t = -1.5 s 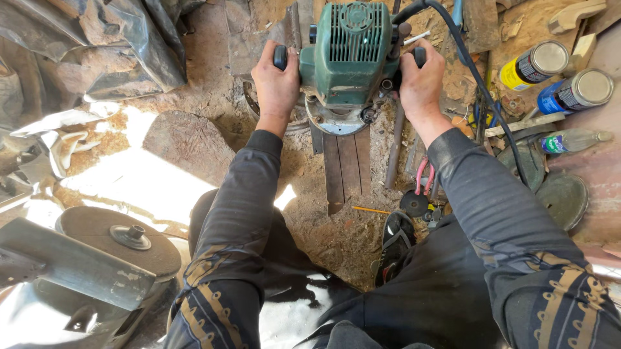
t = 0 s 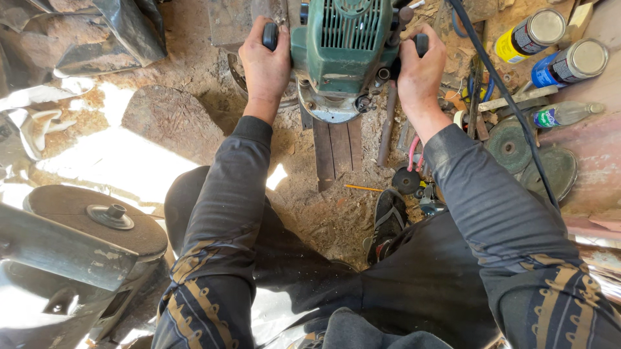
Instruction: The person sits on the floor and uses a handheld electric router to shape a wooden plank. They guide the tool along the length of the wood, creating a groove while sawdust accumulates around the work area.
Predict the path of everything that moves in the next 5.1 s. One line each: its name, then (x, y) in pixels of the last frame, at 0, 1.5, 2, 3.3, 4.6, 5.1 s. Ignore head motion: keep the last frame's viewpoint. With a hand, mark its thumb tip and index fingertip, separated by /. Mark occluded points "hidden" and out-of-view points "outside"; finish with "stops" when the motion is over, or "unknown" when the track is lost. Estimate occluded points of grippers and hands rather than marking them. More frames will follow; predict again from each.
left hand: (284, 25)/(276, 36) (282, 1)/(272, 12) outside (280, 31)/(273, 29) (283, 52)/(274, 62) (284, 60)/(273, 72)
right hand: (407, 38)/(409, 54) (404, 18)/(408, 28) (392, 18)/(396, 25) (404, 44)/(405, 51) (408, 67)/(410, 74) (409, 78)/(411, 85)

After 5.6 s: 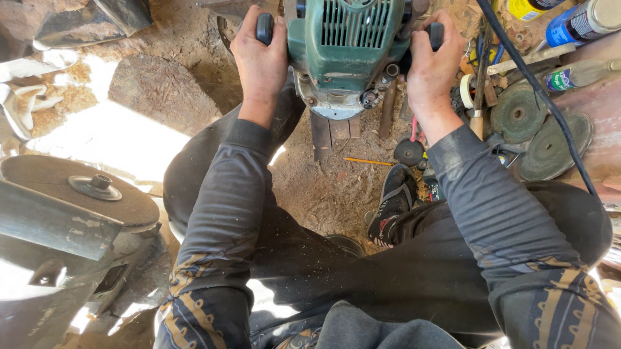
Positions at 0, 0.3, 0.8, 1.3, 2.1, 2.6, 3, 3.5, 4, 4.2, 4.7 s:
left hand: (280, 17)/(269, 29) (281, 24)/(268, 37) (282, 34)/(271, 46) (284, 39)/(274, 53) (284, 45)/(278, 58) (284, 49)/(277, 59) (286, 52)/(279, 62) (287, 54)/(279, 65) (287, 56)/(277, 71) stops
right hand: (419, 33)/(426, 41) (421, 39)/(426, 47) (421, 47)/(426, 57) (423, 54)/(427, 62) (423, 61)/(428, 70) (422, 66)/(426, 72) (422, 70)/(426, 78) (424, 73)/(428, 80) (423, 74)/(428, 81) (424, 75)/(427, 82) (424, 79)/(426, 86)

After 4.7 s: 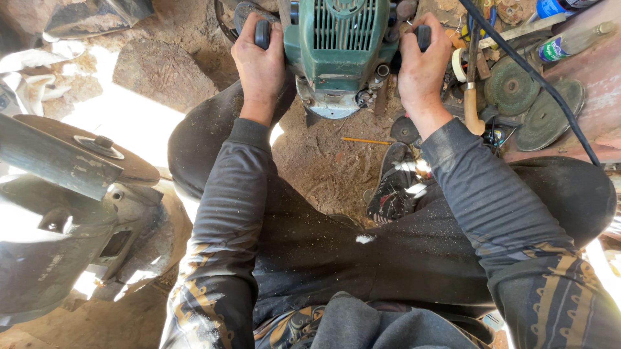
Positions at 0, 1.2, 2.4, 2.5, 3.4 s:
left hand: (277, 22)/(269, 35) (276, 29)/(267, 44) (276, 39)/(269, 51) (276, 39)/(268, 52) (277, 44)/(271, 53)
right hand: (409, 33)/(412, 41) (408, 42)/(411, 50) (407, 54)/(411, 62) (407, 53)/(411, 61) (408, 59)/(411, 68)

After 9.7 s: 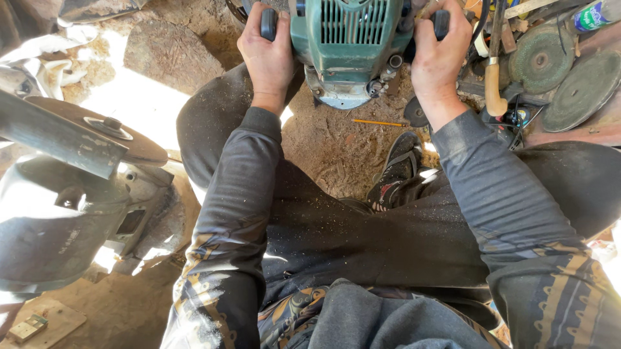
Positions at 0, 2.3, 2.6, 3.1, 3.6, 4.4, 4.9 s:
left hand: (284, 13)/(275, 22) outside outside outside outside outside outside
right hand: (425, 20)/(426, 23) outside outside outside outside outside outside

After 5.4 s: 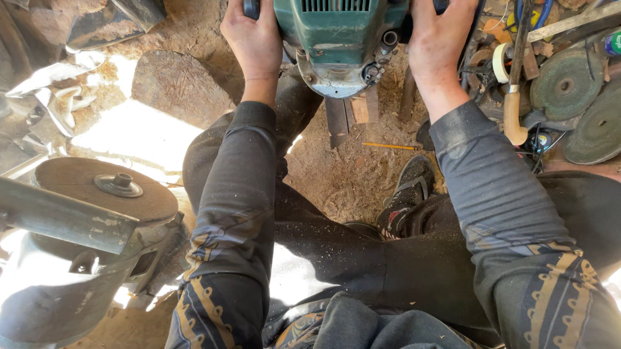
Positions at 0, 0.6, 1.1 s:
left hand: outside/(264, 3) (267, 25)/(263, 28) (282, 46)/(272, 47)

